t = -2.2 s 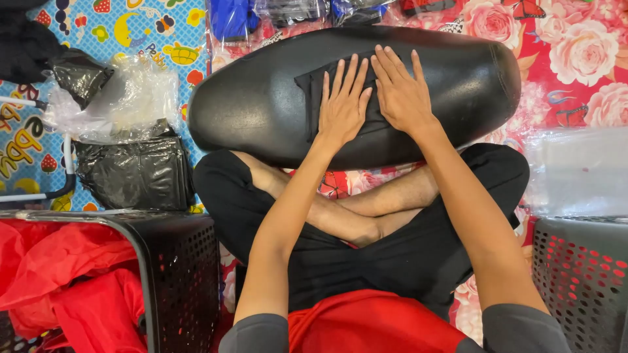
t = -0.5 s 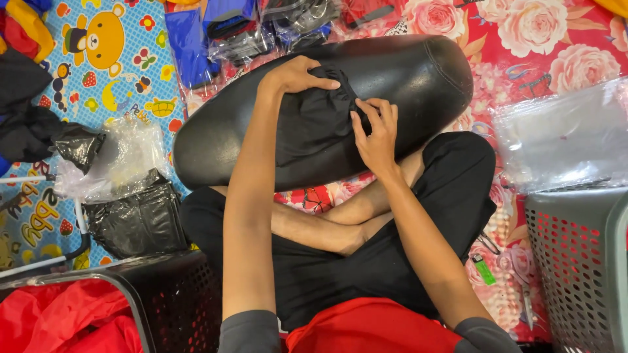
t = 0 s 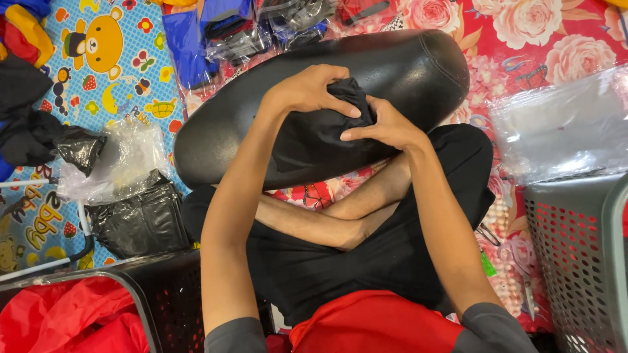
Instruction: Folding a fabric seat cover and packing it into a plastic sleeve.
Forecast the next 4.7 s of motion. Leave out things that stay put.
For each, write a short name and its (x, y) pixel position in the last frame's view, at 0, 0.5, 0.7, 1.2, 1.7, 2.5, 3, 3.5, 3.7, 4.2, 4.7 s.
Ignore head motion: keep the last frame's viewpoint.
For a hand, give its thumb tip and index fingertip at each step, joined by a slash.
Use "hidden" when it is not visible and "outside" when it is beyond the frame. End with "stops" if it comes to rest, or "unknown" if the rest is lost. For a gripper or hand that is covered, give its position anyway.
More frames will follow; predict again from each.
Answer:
black fabric seat cover: (320, 129) (379, 176) (400, 198) (446, 247) (417, 283) (417, 291) (410, 287) (402, 282) (406, 282) (415, 275) (415, 270)
clear plastic sleeve: hidden hidden hidden hidden hidden (597, 158) (607, 151) (494, 91) (440, 87) (327, 135) (302, 127)
left hand: (353, 113)/(339, 98) (360, 175)/(354, 146) (367, 186)/(368, 177) (422, 223)/(435, 205) (481, 177)/(493, 164) (513, 150)/(525, 129) (542, 134)/(544, 125) (495, 71)/(507, 61) (420, 65)/(426, 53) (280, 128)/(297, 106) (279, 100)/(282, 87)
right hand: (348, 138)/(345, 111) (413, 171)/(412, 150) (440, 198)/(443, 177) (482, 276)/(485, 260) (472, 303)/(473, 305) (448, 296)/(451, 299) (448, 300)/(455, 299) (451, 297)/(452, 294) (454, 295)/(451, 283) (461, 284)/(458, 267) (466, 281)/(462, 271)

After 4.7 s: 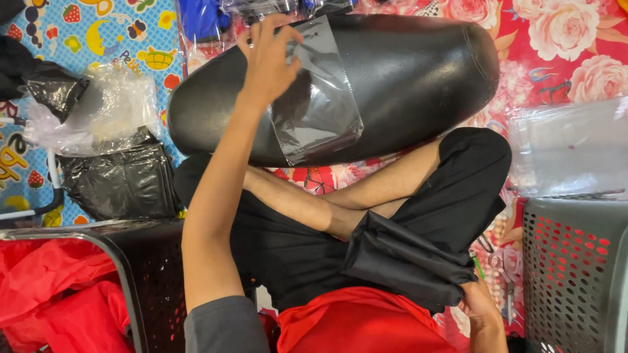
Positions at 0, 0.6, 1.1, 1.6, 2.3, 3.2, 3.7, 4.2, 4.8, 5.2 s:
black fabric seat cover: (407, 258) (406, 260) (401, 252) (396, 220) (391, 209) (396, 209) (396, 213) (394, 212) stops
clear plastic sleeve: (314, 93) (294, 88) (294, 90) (290, 81) (283, 85) (296, 89) (244, 77) (241, 88) (270, 103) (270, 100)
left hand: (292, 59)/(298, 43) (310, 147)/(315, 126) (308, 150)/(315, 128) (305, 138)/(309, 128) (303, 140)/(315, 137) (336, 129)/(337, 126) (184, 102)/(188, 90) (264, 132)/(253, 138) (304, 164)/(242, 161) (296, 162)/(290, 148)
right hand: (457, 275)/(455, 264) (458, 268)/(456, 260) (453, 263)/(449, 255) (440, 242)/(440, 231) (434, 233)/(432, 225) (442, 235)/(438, 228) (442, 239)/(440, 232) (439, 237)/(438, 229) (442, 237)/(443, 226) (441, 233)/(440, 224)

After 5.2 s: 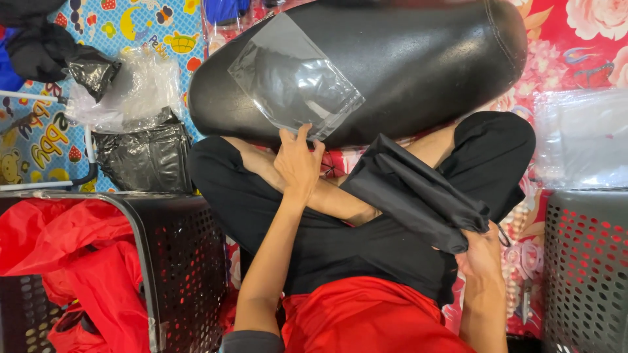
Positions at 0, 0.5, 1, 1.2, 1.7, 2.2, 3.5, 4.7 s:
black fabric seat cover: (414, 193) (398, 179) (371, 164) (365, 154) (371, 143) (363, 139) (370, 131) (363, 138)
clear plastic sleeve: (295, 78) (295, 74) (283, 71) (283, 68) (285, 68) (283, 69) (284, 74) (296, 76)
left hand: (317, 142)/(311, 126) (318, 124)/(321, 120) (308, 115)/(312, 111) (312, 119)/(314, 111) (311, 112)/(312, 107) (311, 120)/(313, 108) (315, 116)/(322, 107) (333, 115)/(352, 102)
right hand: (459, 220)/(458, 210) (444, 202)/(440, 193) (413, 174)/(410, 167) (409, 162)/(408, 155) (414, 161)/(411, 152) (407, 161)/(405, 148) (404, 160)/(402, 146) (397, 157)/(395, 148)

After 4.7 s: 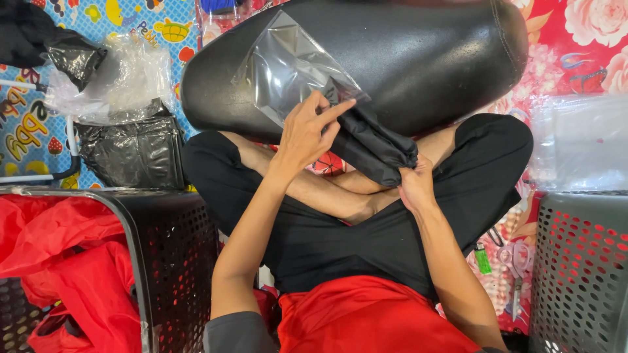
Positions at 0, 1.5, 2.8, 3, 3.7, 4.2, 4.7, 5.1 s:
black fabric seat cover: (361, 137) (367, 121) (363, 127) (360, 129) (359, 122) (380, 105) (385, 103) (382, 100)
clear plastic sleeve: (296, 75) (322, 76) (325, 91) (326, 89) (339, 91) (379, 84) stops
left hand: (334, 115)/(355, 103) (355, 135)/(354, 130) (365, 162)/(359, 152) (377, 133)/(374, 116) (409, 134)/(414, 141) (443, 171)/(432, 180) (370, 168)/(378, 149) (365, 159)/(369, 152)
right hand: (396, 158)/(393, 148) (388, 155)/(392, 138) (391, 162)/(389, 151) (389, 167)/(387, 154) (392, 165)/(385, 161) (400, 155)/(394, 153) (404, 141)/(401, 139) (407, 140)/(401, 138)

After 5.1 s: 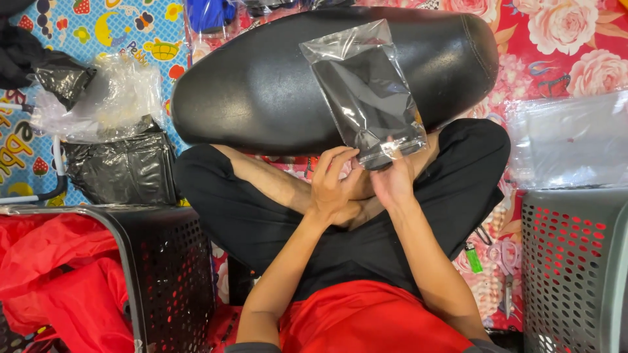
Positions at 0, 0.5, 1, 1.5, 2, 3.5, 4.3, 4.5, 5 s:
black fabric seat cover: (367, 103) (357, 89) (343, 89) (350, 90) (327, 78) (347, 58) (325, 71) (323, 71) (329, 70)
clear plastic sleeve: (364, 91) (358, 89) (344, 88) (350, 88) (325, 77) (348, 61) (326, 75) stops
left hand: (353, 159)/(358, 152) (361, 169)/(353, 175) (409, 121)/(416, 104) (424, 143)/(421, 143) (346, 146)/(305, 127) (328, 125)/(322, 123) (328, 121)/(326, 127) (328, 124)/(306, 119) (344, 136)/(343, 135)
right hand: (392, 141)/(386, 139) (378, 121)/(377, 120) (401, 122)/(384, 118) (387, 123)/(387, 113) (360, 92)/(362, 98) (388, 124)/(382, 132) (328, 120)/(319, 106) (326, 117)/(321, 96) (328, 106)/(330, 84)

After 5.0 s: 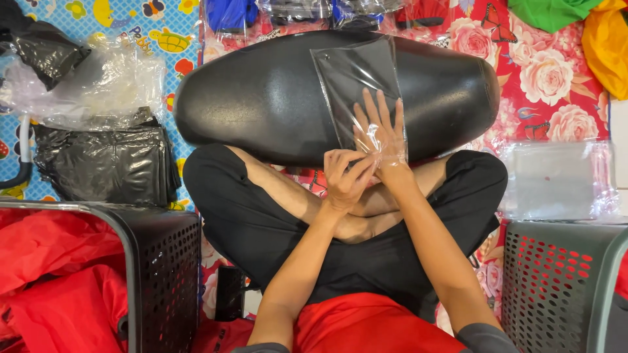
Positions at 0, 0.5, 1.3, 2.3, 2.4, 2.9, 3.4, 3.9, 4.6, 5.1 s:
black fabric seat cover: (361, 90) (365, 92) (366, 93) (370, 97) (369, 96) (367, 98) (374, 101) (371, 101) (376, 94) (375, 110)
clear plastic sleeve: (363, 100) (368, 97) (370, 95) (371, 98) (370, 97) (368, 100) (376, 104) (371, 104) (376, 99) (375, 113)
left hand: (377, 159)/(376, 158) (386, 152)/(386, 152) (393, 156)/(394, 154) (389, 157)/(391, 153) (389, 158)/(392, 153) (371, 158)/(350, 131) (362, 160)/(359, 139) (338, 154)/(339, 122) (341, 78)/(340, 63) (349, 124)/(348, 101)
right hand: (355, 125)/(359, 104) (343, 113)/(354, 85) (339, 90)/(346, 70) (327, 87)/(336, 60) (328, 87)/(341, 56) (342, 83)/(350, 60) (354, 92)/(358, 73) (339, 90)/(349, 59) (355, 120)/(358, 94) (402, 171)/(410, 168)

